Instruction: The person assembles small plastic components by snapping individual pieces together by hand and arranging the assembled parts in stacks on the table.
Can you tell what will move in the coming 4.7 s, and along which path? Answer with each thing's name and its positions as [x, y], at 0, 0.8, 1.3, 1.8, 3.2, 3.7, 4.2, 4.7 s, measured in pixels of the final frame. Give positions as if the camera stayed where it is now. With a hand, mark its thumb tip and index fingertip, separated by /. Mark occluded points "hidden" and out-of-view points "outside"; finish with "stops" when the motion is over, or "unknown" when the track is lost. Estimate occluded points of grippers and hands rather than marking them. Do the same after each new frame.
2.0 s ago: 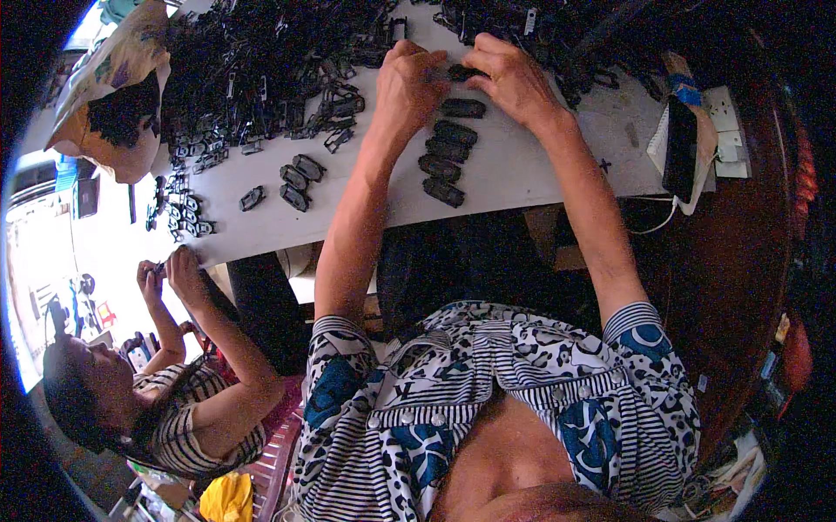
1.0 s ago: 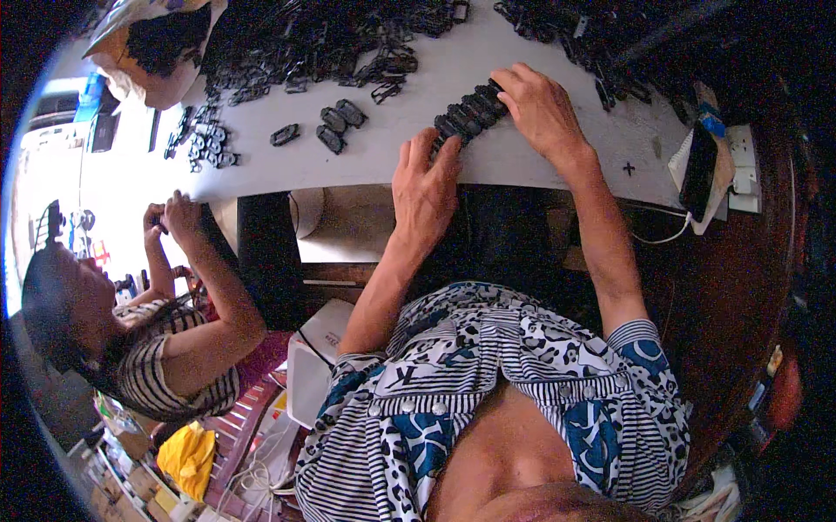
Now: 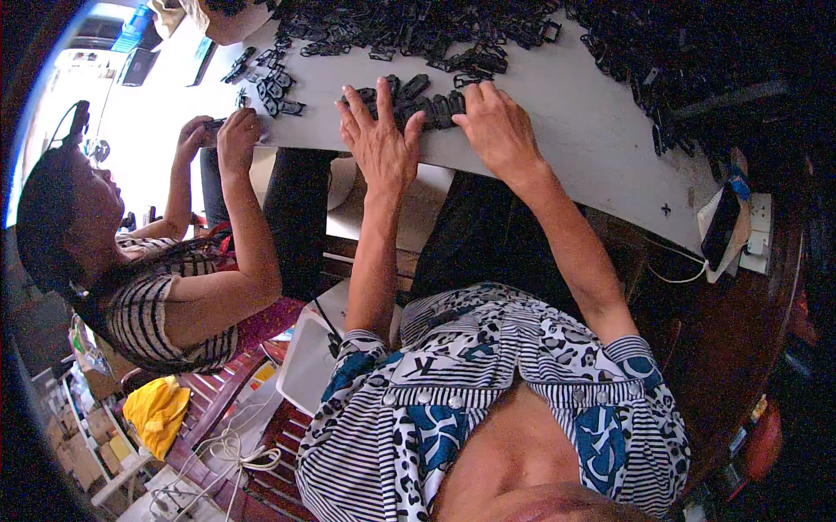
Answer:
row of black oval plastic buckles: [428, 112] [379, 88] stops
small cluster of black oval plastic buckles: [396, 93] [350, 73] [334, 79] stops
black oval plastic shell: hidden hidden hidden hidden [618, 142] [575, 153] [563, 155] [567, 155]
black slotted plastic insert: hidden hidden hidden [517, 114] [548, 158] [537, 152] hidden hidden
left hand: [420, 113]/[379, 78] [354, 88]/[332, 66] [490, 105]/[498, 81] [514, 127]/[513, 106] [534, 165]/[541, 137] stops
right hand: [456, 116]/[472, 101] [430, 75]/[441, 60] [529, 72]/[519, 52] [579, 96]/[573, 81] [601, 146]/[608, 116] [560, 167]/[566, 142] [558, 174]/[560, 151] [560, 173]/[564, 152]

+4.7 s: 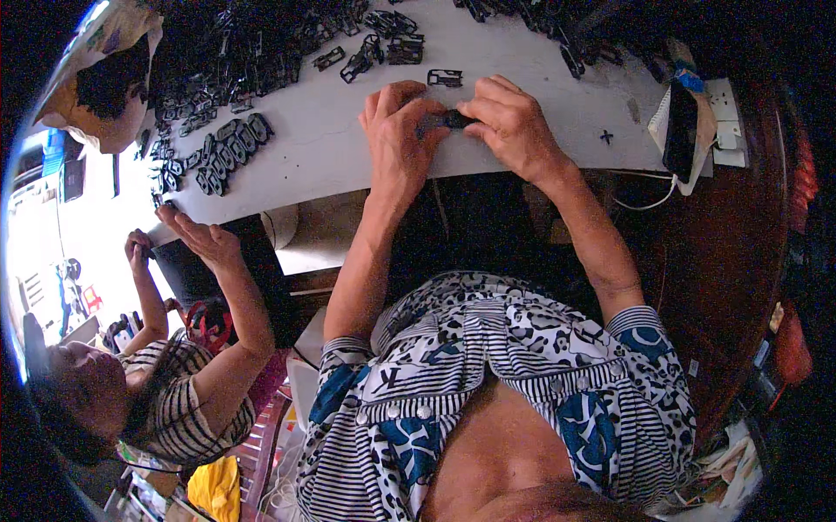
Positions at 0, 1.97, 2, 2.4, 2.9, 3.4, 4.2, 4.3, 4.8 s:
black oval plastic shell: hidden [484, 64] [476, 68] [433, 91] [429, 93] [454, 109] stops
black slotted plastic insert: [445, 77] [432, 91] [432, 90] [419, 90] hidden hidden hidden hidden hidden
black slotted plastic insert: hidden hidden hidden hidden hidden hidden [402, 59] [404, 58] [447, 67]
black slotted plastic insert: hidden hidden hidden hidden hidden hidden [478, 34] [483, 37] [485, 55]
left hand: [440, 133]/[439, 108] [426, 103]/[421, 75] [425, 104]/[420, 76] [426, 103]/[420, 76] [430, 106]/[422, 78] [396, 78]/[396, 51] [400, 73]/[395, 45] [409, 71]/[403, 44] [442, 81]/[439, 51]
right hand: [472, 130]/[466, 107] [488, 72]/[485, 48] [483, 77]/[478, 51] [451, 96]/[441, 73] [451, 95]/[451, 81] [446, 10]/outside [486, 38]/[473, 21] [484, 41]/[473, 25] [484, 55]/[487, 42]

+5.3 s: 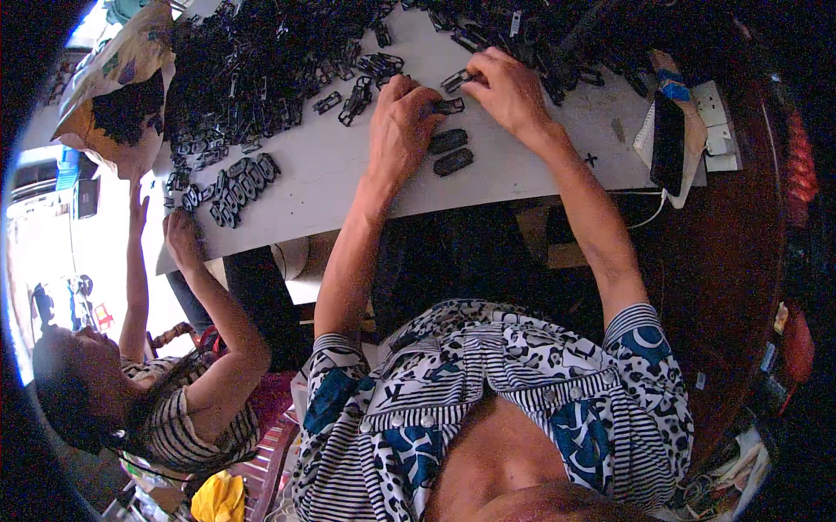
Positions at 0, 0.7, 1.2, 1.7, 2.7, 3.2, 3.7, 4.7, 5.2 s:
black oval plastic shell: hidden [472, 52] [475, 93] [445, 111] [456, 122] stops
black slotted plastic insert: [456, 81] [449, 81] [449, 81] [449, 81] [447, 85] [443, 87] [437, 88] hidden hidden
black oval plastic shell: hidden hidden [485, 58] [485, 58] [490, 64] [470, 78] [454, 86] [451, 106] [451, 106]
black oval plastic shell: hidden hidden hidden hidden hidden hidden hidden [468, 42] [479, 54]
black slotted plastic insert: hidden hidden hidden hidden hidden hidden hidden [412, 80] [403, 51]
left hand: [439, 120]/[438, 98] [442, 119]/[441, 98] [437, 124]/[432, 99] [435, 125]/[433, 101] [443, 88]/[438, 71] [437, 98]/[434, 78] [443, 102]/[436, 77] [398, 90]/[402, 78] [417, 59]/[412, 36]
right hand: [462, 87]/[477, 77] [477, 63]/[480, 46] [473, 104]/[475, 79] [462, 122]/[457, 99] [486, 76]/[490, 54] [479, 91]/[479, 67] [463, 96]/[459, 71] [478, 39]/[479, 36] [482, 41]/[474, 37]

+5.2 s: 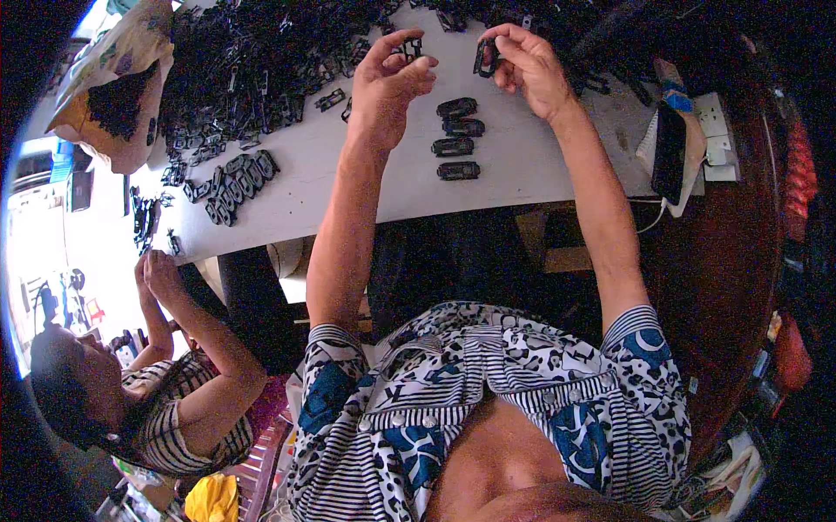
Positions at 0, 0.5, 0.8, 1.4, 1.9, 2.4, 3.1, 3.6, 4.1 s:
black oval plastic shell: [487, 56] [500, 65] [502, 69] [508, 78] [519, 87] [498, 75] [487, 78] [458, 78] [457, 81]
black slotted plastic insert: [410, 50] [453, 59] [453, 69] [455, 73] [451, 74] [450, 77] [454, 78] [443, 82] hidden
left hand: [425, 58]/[420, 34] [460, 70]/[459, 60] [455, 79]/[452, 66] [459, 76]/[462, 67] [448, 87]/[443, 61] [440, 90]/[435, 67] [442, 92]/[439, 70] stops
right hand: [491, 43]/[482, 38] [485, 75]/[479, 64] [489, 83]/[485, 64] [495, 88]/[493, 64] [517, 97]/[517, 69] [501, 83]/[499, 60] [502, 73]/[481, 58] [471, 81]/[465, 68] [465, 84]/[468, 73]

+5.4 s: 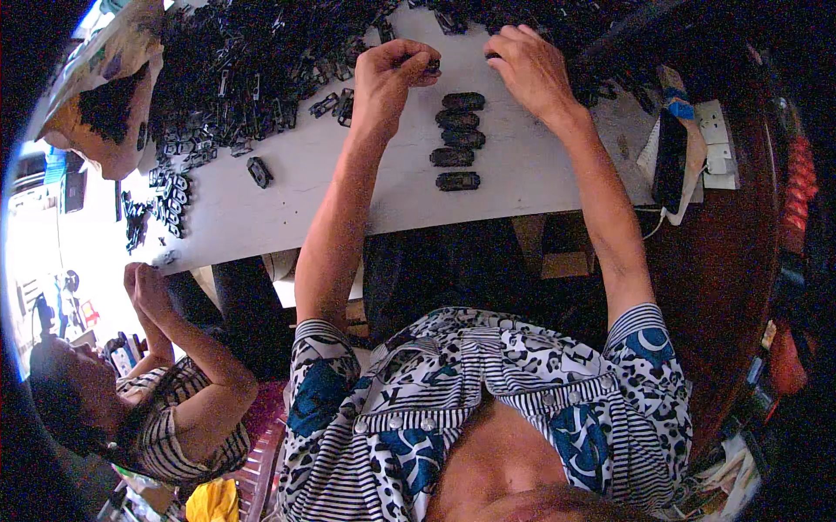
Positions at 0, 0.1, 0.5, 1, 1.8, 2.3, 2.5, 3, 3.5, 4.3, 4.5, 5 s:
black oval plastic shell: hidden hidden [485, 60] [488, 61] [474, 60] [485, 56] [465, 60] [449, 71] [467, 80] [471, 87] stops
black slotted plastic insert: [430, 65] [436, 69] [443, 73] [445, 75] [446, 74] [447, 73] [445, 73] hidden hidden hidden hidden hidden
black slotted plastic insert: hidden hidden hidden hidden hidden hidden hidden hidden [387, 53] [405, 50] [419, 51] [431, 57]
left hand: [433, 62]/[434, 50] [437, 61]/[439, 47] [441, 63]/[439, 56] [432, 87]/[430, 60] stops
right hand: [497, 52]/[498, 49] [481, 57]/[479, 53] [472, 49]/[468, 47] [489, 59]/[482, 41] [471, 58]/[463, 39] [487, 66]/[483, 44] [473, 71]/[464, 50] [464, 78]/[457, 59] [474, 85]/[468, 67] [462, 43]/[459, 33] [469, 44]/[464, 31] [483, 28]/[472, 11]

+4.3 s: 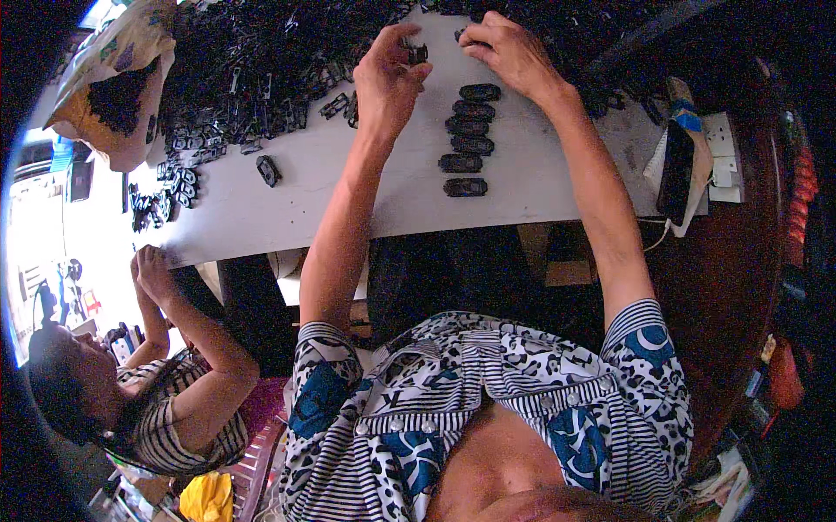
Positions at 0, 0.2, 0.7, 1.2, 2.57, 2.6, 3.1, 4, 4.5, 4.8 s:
black oval plastic shell: [468, 38] [476, 42] [482, 30] [478, 41] [464, 71] [463, 71] [475, 68] [473, 84] stops
black slotted plastic insert: [415, 55] [429, 56] [441, 62] [453, 68] [447, 73] [447, 73] hidden hidden hidden hidden
black oval plastic shell: hidden hidden hidden hidden [467, 37] [467, 37] [467, 37] [458, 43] [452, 57] [454, 46]
left hand: [430, 65]/[422, 40] [441, 66]/[437, 38] [449, 73]/[441, 55] [452, 76]/[445, 57] [450, 84]/[444, 64] [450, 84]/[444, 64] [448, 74]/[446, 56] [392, 40]/[374, 28] [391, 35]/[382, 24] [396, 33]/[383, 22]
right hand: [472, 49]/[469, 40] [478, 50]/[474, 37] [492, 35]/[482, 17] [483, 45]/[481, 29] [476, 76]/[470, 58] [475, 75]/[470, 57] [485, 74]/[478, 56] [446, 56]/[446, 33] [458, 64]/[459, 44] [460, 51]/[466, 35]

